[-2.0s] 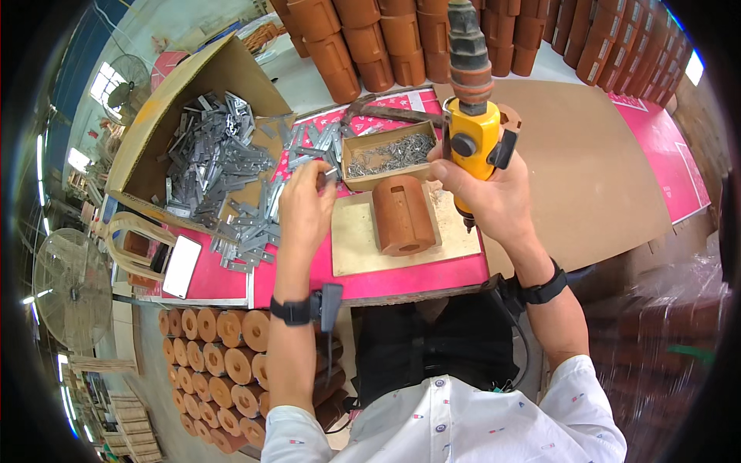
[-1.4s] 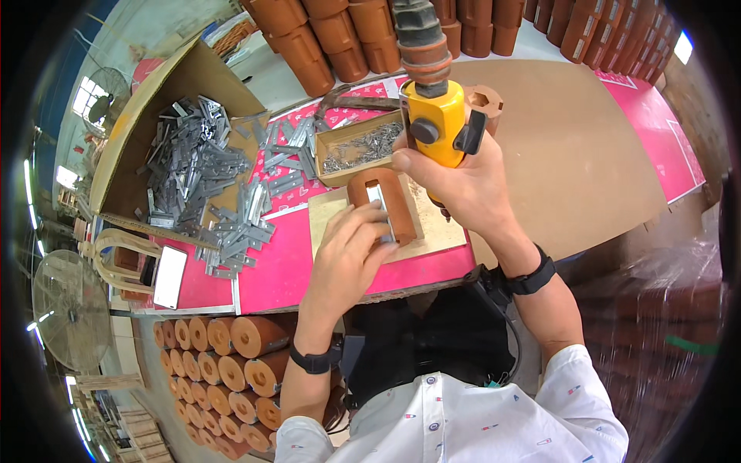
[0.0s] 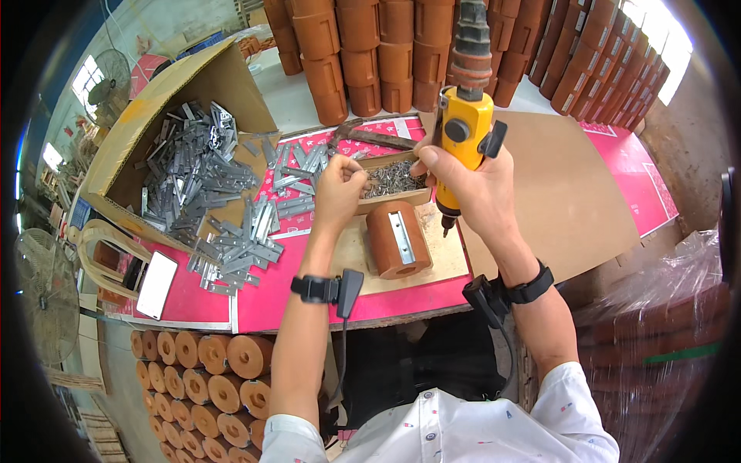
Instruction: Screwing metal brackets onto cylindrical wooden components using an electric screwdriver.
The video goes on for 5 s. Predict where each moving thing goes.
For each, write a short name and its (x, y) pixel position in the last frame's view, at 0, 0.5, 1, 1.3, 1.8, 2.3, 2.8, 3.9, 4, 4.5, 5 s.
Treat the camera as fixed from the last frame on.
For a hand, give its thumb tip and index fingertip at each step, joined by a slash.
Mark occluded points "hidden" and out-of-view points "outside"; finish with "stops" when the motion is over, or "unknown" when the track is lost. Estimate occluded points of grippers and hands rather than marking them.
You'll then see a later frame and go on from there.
yellow electric screwdriver: (463, 139) (422, 97) (413, 101) (406, 103) (396, 109) (423, 126) (426, 128) (408, 135) (404, 133) (396, 131) (396, 129)
small metal screw: (366, 174) (386, 220) (394, 224) (394, 221) (394, 219) (405, 219) hidden hidden hidden hidden hidden
left hand: (361, 175)/(358, 173) (384, 229)/(382, 214) (391, 231)/(385, 202) (391, 226)/(384, 202) (389, 225)/(384, 205) (401, 221)/(400, 204) (430, 275)/(400, 199) (395, 250)/(372, 187) (374, 212)/(365, 177) (383, 169)/(382, 150) (356, 185)/(354, 172)
right hand: (421, 149)/(426, 141) (370, 113)/(389, 100) (368, 114)/(378, 107) (363, 122)/(378, 107) (356, 133)/(375, 110) (386, 131)/(388, 126) (390, 133)/(392, 124) (368, 157)/(378, 136) (364, 155)/(373, 138) (360, 156)/(376, 130) (355, 159)/(380, 114)

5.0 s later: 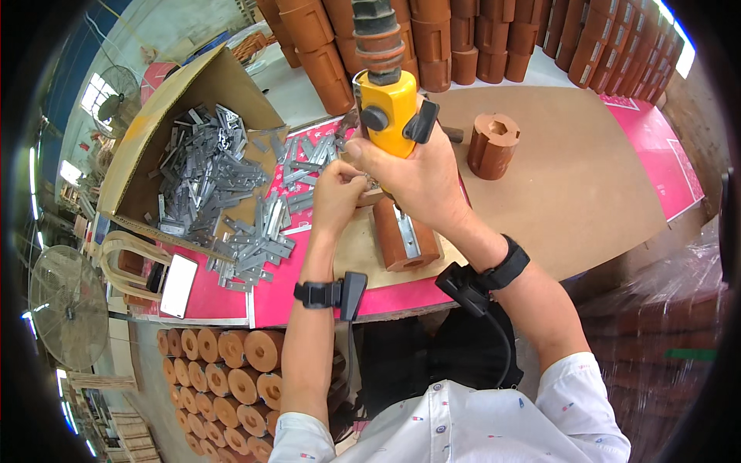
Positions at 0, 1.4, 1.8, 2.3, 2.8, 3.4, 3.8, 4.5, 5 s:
yellow electric screwdriver: (389, 118) (410, 116) (396, 110) (395, 120) (390, 121) (386, 132) (397, 133) (389, 127) (497, 152)
small metal screw: (368, 178) (409, 239) (407, 233) (408, 236) (409, 238) hidden hidden hidden hidden
left hand: (366, 175)/(363, 161) (405, 245)/(400, 219) (402, 239)/(396, 216) (404, 243)/(398, 223) (405, 242)/(402, 227) (419, 272)/(394, 206) (426, 269)/(395, 205) (414, 267)/(392, 196) (421, 258)/(422, 204)
right hand: (347, 155)/(372, 104) (356, 154)/(374, 123) (348, 152)/(370, 115) (346, 162)/(373, 123) (342, 168)/(372, 123) (339, 178)/(367, 121) (347, 178)/(373, 119) (354, 175)/(371, 129) (449, 175)/(458, 152)

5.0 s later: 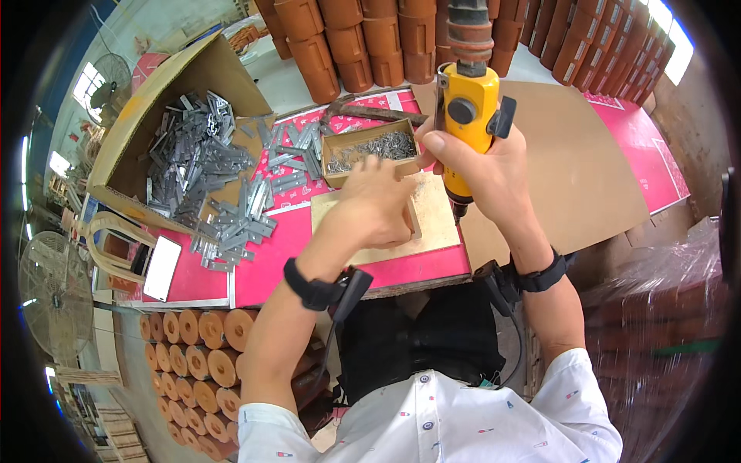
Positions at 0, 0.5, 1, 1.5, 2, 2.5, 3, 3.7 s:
yellow electric screwdriver: (469, 122) (434, 119) (444, 123) (453, 126) (462, 130) (461, 129) (451, 123) (452, 121)
flat metal bracket: hidden hidden hidden (301, 187) (312, 189) (299, 176) (389, 214) (394, 213)
left hand: (400, 236)/(402, 184) (384, 239)/(369, 175) (306, 189)/(303, 172) (301, 196)/(291, 191) (311, 195)/(301, 188) (303, 185)/(289, 177) (383, 228)/(384, 220) (403, 255)/(405, 226)
right hand: (422, 141)/(432, 123) (390, 139)/(402, 121) (408, 140)/(413, 103) (413, 146)/(420, 119) (427, 144)/(432, 110) (428, 141)/(430, 107) (417, 140)/(420, 100) (416, 139)/(419, 98)

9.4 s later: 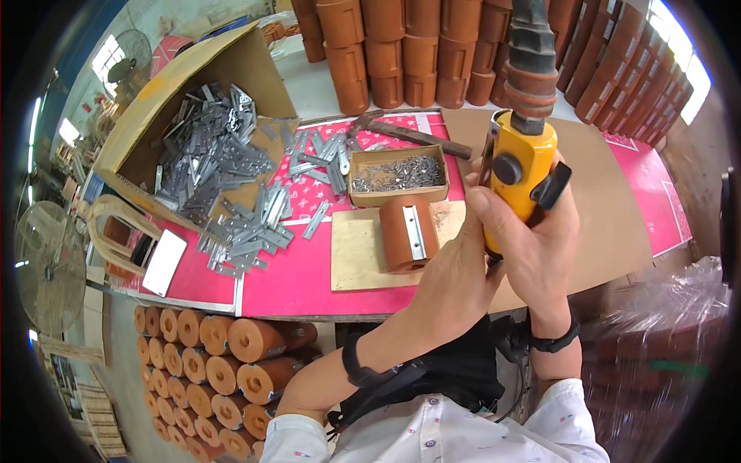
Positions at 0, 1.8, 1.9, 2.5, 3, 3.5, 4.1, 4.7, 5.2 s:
yellow electric screwdriver: (516, 174) (515, 161) (516, 161) (464, 118) (454, 100) (444, 102) (424, 94) (419, 103) (415, 109)
small metal screw: hidden (385, 162) (387, 162) (401, 233) (414, 234) (411, 233) (411, 217) hidden hidden
left hand: (508, 263)/(499, 220) (382, 169)/(382, 161) (382, 168)/(381, 162) (392, 239)/(397, 227) (410, 241)/(406, 209) (408, 238)/(403, 210) (404, 219)/(402, 198) (418, 249)/(410, 201) (426, 274)/(404, 196)
right hand: (476, 199)/(503, 140) (473, 180)/(485, 154) (472, 181)/(483, 155) (414, 152)/(443, 105) (401, 117)/(416, 100) (393, 121)/(410, 100) (388, 115)/(412, 88) (383, 130)/(410, 91) (376, 140)/(405, 89)

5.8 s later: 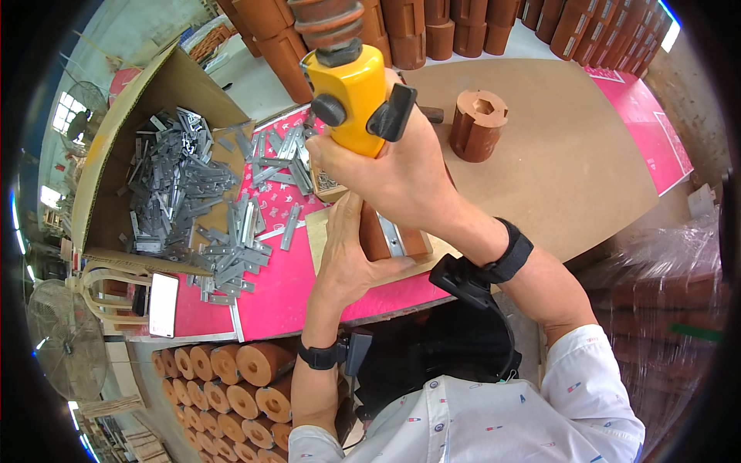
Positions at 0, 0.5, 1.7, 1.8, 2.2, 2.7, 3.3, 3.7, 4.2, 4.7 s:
yellow electric screwdriver: (352, 106) (352, 109) (363, 96) (372, 87) (403, 95) (389, 103) (371, 111) (359, 121) (364, 125) (380, 129)
small metal screw: hidden hidden (358, 222) (356, 232) (386, 242) (391, 240) (392, 232) hidden hidden hidden
left hand: (412, 263)/(369, 186) (363, 152)/(351, 121) (349, 229)/(347, 214) (350, 240)/(347, 227) (382, 248)/(371, 218) (388, 246)/(376, 219) (386, 240)/(376, 217) (394, 251)/(376, 211) (413, 264)/(376, 196) (411, 265)/(374, 198)
right hand: (314, 149)/(328, 106) (317, 145)/(328, 105) (317, 139)/(340, 78) (317, 136)/(341, 78) (315, 157)/(338, 107) (315, 168)/(343, 111) (322, 164)/(342, 88) (315, 178)/(329, 130) (314, 179)/(334, 112) (329, 186)/(349, 103)

